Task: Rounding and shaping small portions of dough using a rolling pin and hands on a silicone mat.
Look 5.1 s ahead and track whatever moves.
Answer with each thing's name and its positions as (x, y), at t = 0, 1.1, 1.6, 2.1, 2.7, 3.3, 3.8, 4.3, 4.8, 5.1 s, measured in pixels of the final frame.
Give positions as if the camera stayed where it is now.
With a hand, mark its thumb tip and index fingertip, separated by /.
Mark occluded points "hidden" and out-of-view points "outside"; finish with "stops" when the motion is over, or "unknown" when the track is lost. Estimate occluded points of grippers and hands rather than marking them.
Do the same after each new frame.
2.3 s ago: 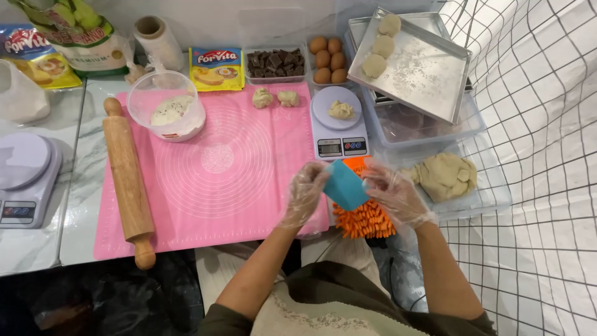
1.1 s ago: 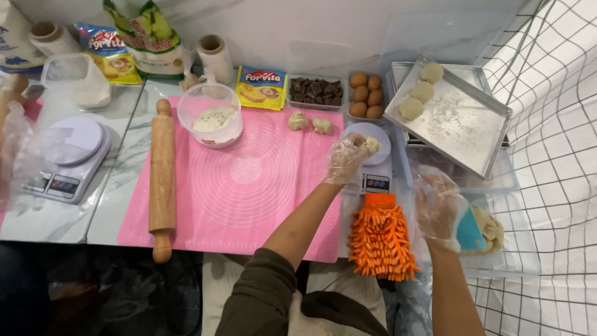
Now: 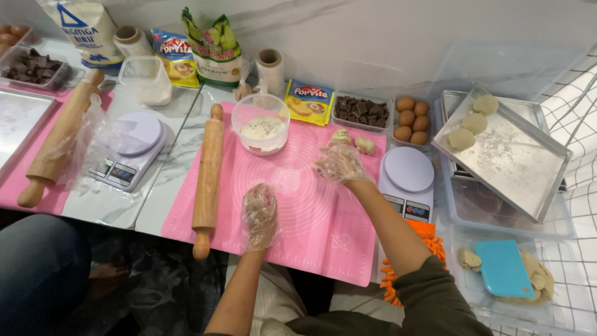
small dough ball: hidden hidden (323, 164) (323, 164) (322, 173) (319, 183) (322, 188) (324, 193) (327, 197) (326, 199)
left hand: (269, 195)/(266, 192) (257, 203)/(253, 193) (264, 196)/(260, 190) (263, 198)/(262, 195) (262, 190)/(263, 187) (319, 165)/(327, 172) (313, 170)/(348, 177) (309, 182)/(340, 189) (332, 192)/(330, 189) (310, 177)/(342, 184)
right hand: (321, 159)/(328, 150) (260, 115)/(260, 116) (317, 140)/(313, 134) (325, 160)/(327, 153) (311, 170)/(319, 175) (323, 179)/(319, 173) (325, 188)/(328, 182) (336, 179)/(337, 184) (349, 176)/(342, 173) (323, 193)/(324, 196)

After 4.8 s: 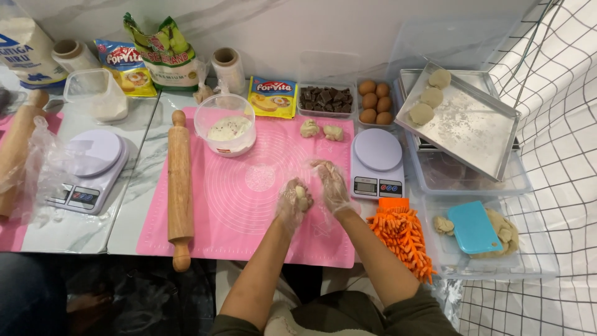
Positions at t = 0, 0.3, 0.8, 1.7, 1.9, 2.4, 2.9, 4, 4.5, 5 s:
small dough ball: (300, 193) (301, 195) (301, 197) hidden hidden (303, 192) hidden (289, 175) (284, 172) (284, 172)
left hand: (304, 187)/(302, 185) (279, 176)/(311, 178) (283, 181)/(309, 178) (279, 179)/(316, 180) (280, 179)/(313, 181) (298, 173)/(303, 181) (281, 176)/(316, 172) (259, 179)/(273, 172) (323, 183)/(309, 175) (300, 193)/(291, 180)
right hand: (317, 169)/(310, 168) (293, 190)/(295, 193) (305, 173)/(304, 178) (304, 175)/(309, 182) (315, 166)/(316, 185) (316, 167)/(313, 158) (301, 176)/(303, 178) (292, 182)/(293, 168) (326, 131)/(305, 125) (304, 145)/(312, 127)

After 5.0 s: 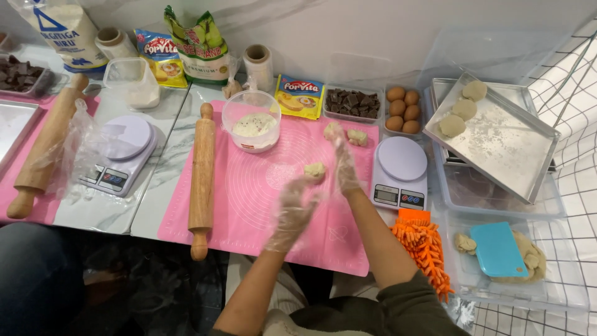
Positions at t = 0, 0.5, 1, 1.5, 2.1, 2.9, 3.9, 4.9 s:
small dough ball: (314, 172) (314, 172) (314, 172) (314, 172) (303, 181) hidden hidden hidden
left hand: (320, 197)/(312, 183) (256, 182)/(236, 171) (259, 183)/(240, 173) (259, 185)/(242, 174) stops
right hand: (327, 148)/(337, 131) (277, 183)/(282, 163) (305, 173)/(308, 168) (318, 166)/(307, 155) (300, 177)/(304, 157) (289, 199)/(293, 193) (298, 179)/(299, 179) (276, 196)/(285, 194)

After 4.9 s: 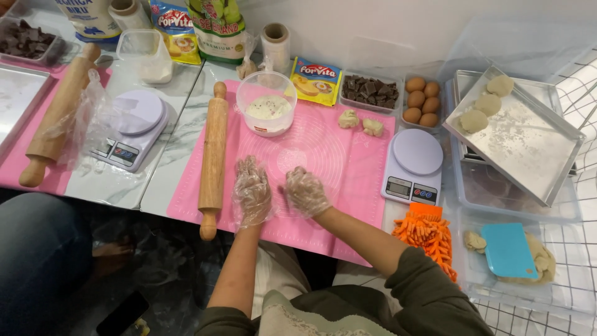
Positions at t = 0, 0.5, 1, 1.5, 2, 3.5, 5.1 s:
small dough ball: hidden (320, 171) (324, 168) (327, 165) hidden hidden (313, 190)
left hand: (267, 170)/(254, 161) (270, 171)/(258, 161) (268, 171)/(257, 161) (268, 171)/(256, 161) (268, 171)/(256, 161) (260, 177)/(248, 168) (272, 175)/(242, 156)
right hand: (285, 182)/(295, 180) (324, 146)/(322, 144) (313, 157)/(320, 158) (320, 166)/(332, 146) (306, 182)/(325, 155) (263, 181)/(270, 152) (299, 147)/(313, 122)

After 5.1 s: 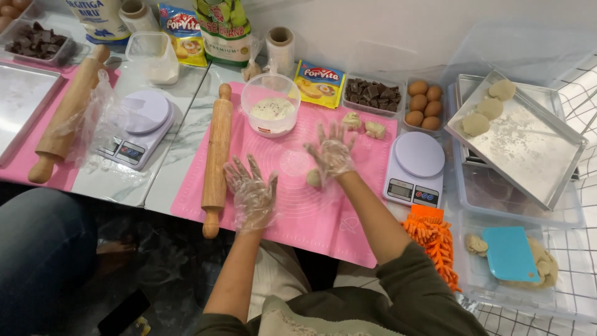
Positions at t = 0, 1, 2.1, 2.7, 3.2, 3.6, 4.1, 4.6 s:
left hand: (278, 174)/(249, 155) (287, 183)/(263, 160) (283, 167)/(266, 151) (269, 193)/(255, 168) (262, 198)/(254, 169) (263, 193)/(258, 171) (266, 195)/(261, 171) (267, 195)/(262, 168)
right hand: (304, 147)/(318, 124) (304, 166)/(319, 144) (301, 226)/(285, 217) (276, 210)/(276, 182) (274, 203)/(271, 181) (290, 162)/(295, 143) (310, 160)/(316, 144) (307, 187)/(307, 161)

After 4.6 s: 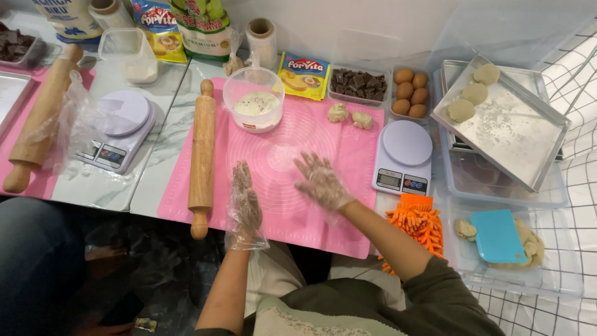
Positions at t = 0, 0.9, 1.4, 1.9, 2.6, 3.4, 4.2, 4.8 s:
small dough ball: (309, 174) (306, 175) (293, 173) (281, 170) (299, 162) hidden (297, 180) (290, 181)
left hand: (254, 192)/(248, 164) (257, 187)/(239, 166) (217, 181)/(187, 168) (215, 182)/(184, 171) (216, 184)/(180, 174) (213, 185)/(191, 189) (214, 192)/(185, 191) (210, 219)/(180, 211)
right hand: (295, 181)/(293, 155) (299, 166)/(302, 146) (298, 187)/(291, 167) (262, 192)/(259, 171) (302, 174)/(294, 158) (270, 192)/(264, 178) (292, 190)/(298, 173) (316, 165)/(316, 150)

